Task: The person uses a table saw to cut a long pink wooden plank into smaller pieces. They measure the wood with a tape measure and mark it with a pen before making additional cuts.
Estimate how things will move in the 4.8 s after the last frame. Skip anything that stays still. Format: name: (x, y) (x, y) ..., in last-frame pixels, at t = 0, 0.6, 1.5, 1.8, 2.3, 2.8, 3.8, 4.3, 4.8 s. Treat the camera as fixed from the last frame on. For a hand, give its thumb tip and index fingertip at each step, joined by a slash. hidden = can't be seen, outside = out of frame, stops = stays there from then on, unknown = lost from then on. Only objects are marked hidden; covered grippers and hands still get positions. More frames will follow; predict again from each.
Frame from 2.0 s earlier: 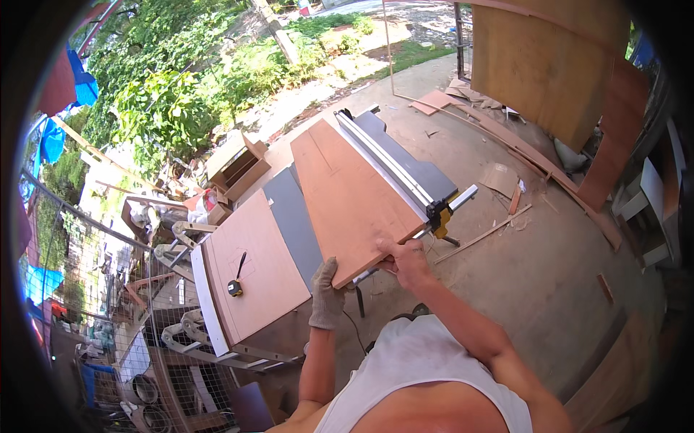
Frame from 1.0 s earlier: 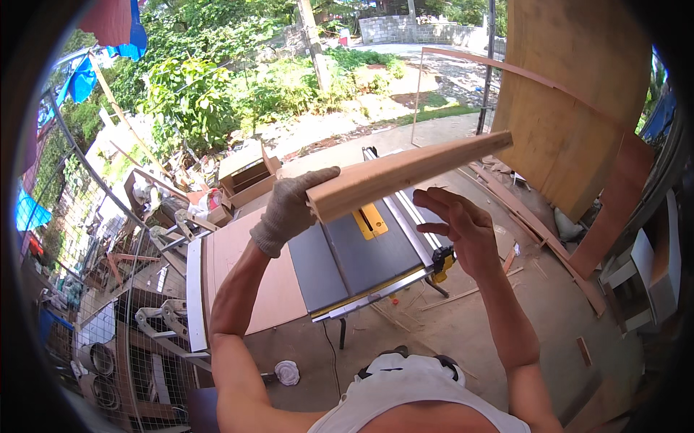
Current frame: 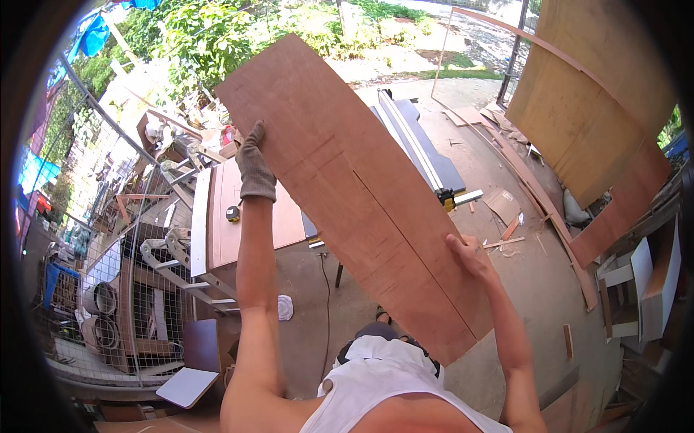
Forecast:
long pink wooden plank: (352, 195) (412, 287) (422, 292) (424, 296) (410, 304) (404, 307) (400, 324) (406, 321) (412, 302)
left hand: (258, 124)/(264, 123) (384, 288)/(392, 289) (405, 305)/(410, 309) (406, 299)/(411, 302) (364, 244)/(365, 249) (360, 241)/(357, 251) (349, 228)/(350, 236) (361, 235)/(360, 241) (351, 282)/(354, 284)
right hand: (448, 235)/(450, 251) (468, 335)/(465, 353) (473, 423)/(460, 414) (464, 412)/(457, 402) (446, 414)/(438, 409) (437, 416)/(430, 412) (434, 429)/(425, 425) (439, 419)/(430, 417) (459, 419)/(451, 417)

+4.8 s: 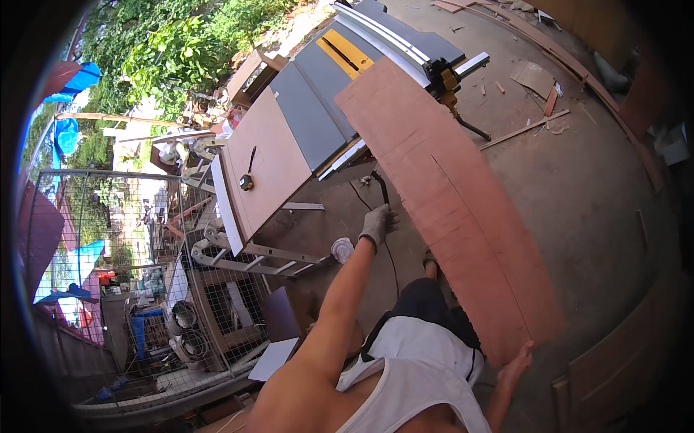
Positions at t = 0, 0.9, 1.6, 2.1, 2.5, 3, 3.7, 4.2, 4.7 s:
long pink wooden plank: (455, 206) (458, 206) (464, 206) (461, 196) (460, 194) (458, 191) (445, 176) (441, 167) (439, 166)
left hand: (385, 203)/(390, 204) (372, 164)/(371, 159) (372, 171)/(355, 147) (388, 162)/(371, 128) (380, 154)/(362, 125) unknown
right hand: (533, 343)/(527, 339) (535, 362)/(528, 360) (528, 356)/(525, 357) (535, 349)/(529, 350) (526, 346)/(524, 345) (526, 338)/(522, 338) (523, 324)/(520, 323) (519, 318)/(515, 318) (517, 317)/(513, 318)

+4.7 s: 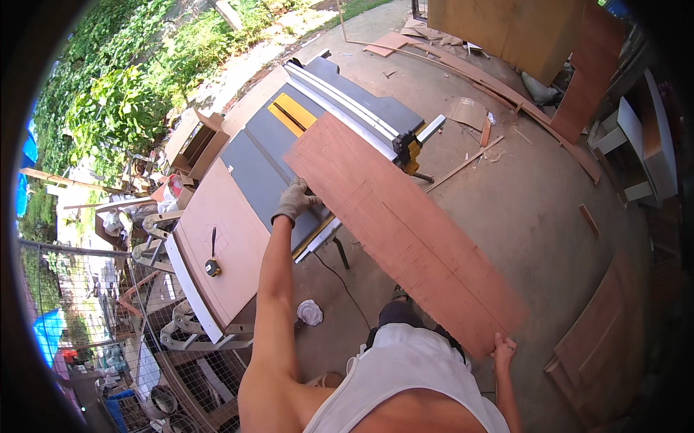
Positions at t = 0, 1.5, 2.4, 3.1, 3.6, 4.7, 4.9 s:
long pink wooden plank: (403, 229) (388, 213) (387, 215) (374, 202) (375, 198) (363, 189) (360, 184)
left hand: (321, 203)/(309, 179) (304, 178)/(295, 172) (338, 217)/(311, 187) (324, 205)/(299, 176) (323, 197)/(305, 173) (298, 171)/(288, 167) (296, 167)/(286, 163)
right hand: (498, 335)/(494, 336) (482, 313)/(479, 316) (479, 320)/(475, 320) (468, 309)/(464, 306) (466, 303)/(464, 298) (459, 303)/(456, 300) (455, 298)/(452, 296)

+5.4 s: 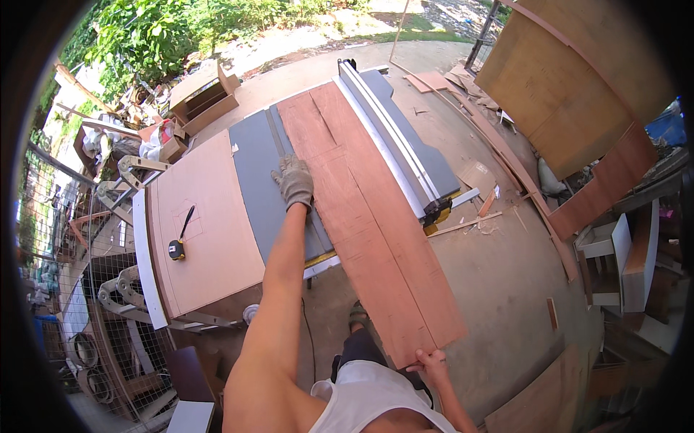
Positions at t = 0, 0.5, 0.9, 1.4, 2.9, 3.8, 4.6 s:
long pink wooden plank: (369, 216) (368, 215) (363, 218) (360, 203) (350, 180) (327, 185) (322, 186)
left hand: (303, 165)/(294, 155) (315, 189)/(304, 179) (310, 186)/(301, 177) (306, 165)/(299, 158) (370, 275)/(366, 272) (360, 266)/(348, 263) (358, 296)/(345, 273)
right hand: (418, 351)/(414, 350) (438, 339)/(428, 338) (435, 340)/(425, 342) (428, 325)/(418, 327) (415, 285)/(405, 288) (438, 271)/(433, 269) (434, 273)/(435, 264)

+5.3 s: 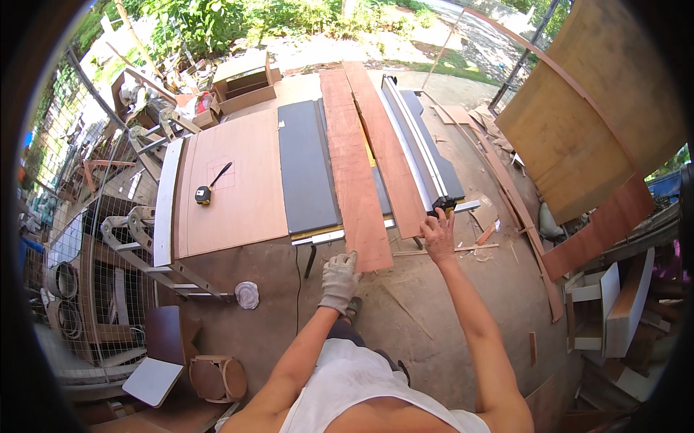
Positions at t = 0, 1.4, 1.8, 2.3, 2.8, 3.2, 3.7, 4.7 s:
long pink wooden plank: (351, 168) (351, 169) (349, 166) (345, 165) (353, 162) (350, 164) (354, 165) (390, 309)
narrow pink wooden strip: (385, 146) (376, 122) (371, 112) (360, 92) hidden hidden hidden hidden
left hand: (360, 275)/(353, 253) (350, 208)/(334, 190) (345, 203)/(331, 189) (346, 208)/(334, 194) (351, 206)/(338, 191) (350, 201)/(338, 188) (363, 255)/(346, 235) (357, 258)/(358, 258)
right hand: (421, 232)/(424, 229) (415, 194)/(415, 189) (409, 177)/(409, 172) (396, 145)/(397, 141) (420, 44)/(421, 34) (400, 264)/(408, 260) (383, 257)/(383, 249) (451, 406)/(452, 401)

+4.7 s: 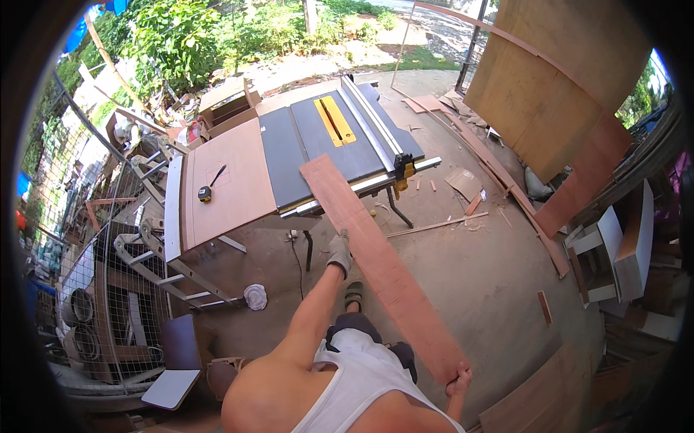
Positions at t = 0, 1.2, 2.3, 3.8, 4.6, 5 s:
long pink wooden plank: (382, 268) (405, 266) (408, 256) (398, 236) (394, 233) (394, 230)
left hand: (346, 229)/(348, 230) (383, 229)/(384, 229) (370, 205)/(369, 204) (358, 185)/(358, 186) (356, 181)/(356, 181) (354, 177)/(355, 178)
right hand: (461, 363)/(462, 359) (462, 383)/(461, 378) (465, 372)/(463, 373) (457, 352)/(455, 355) (456, 349)/(454, 352) (455, 346)/(452, 348)

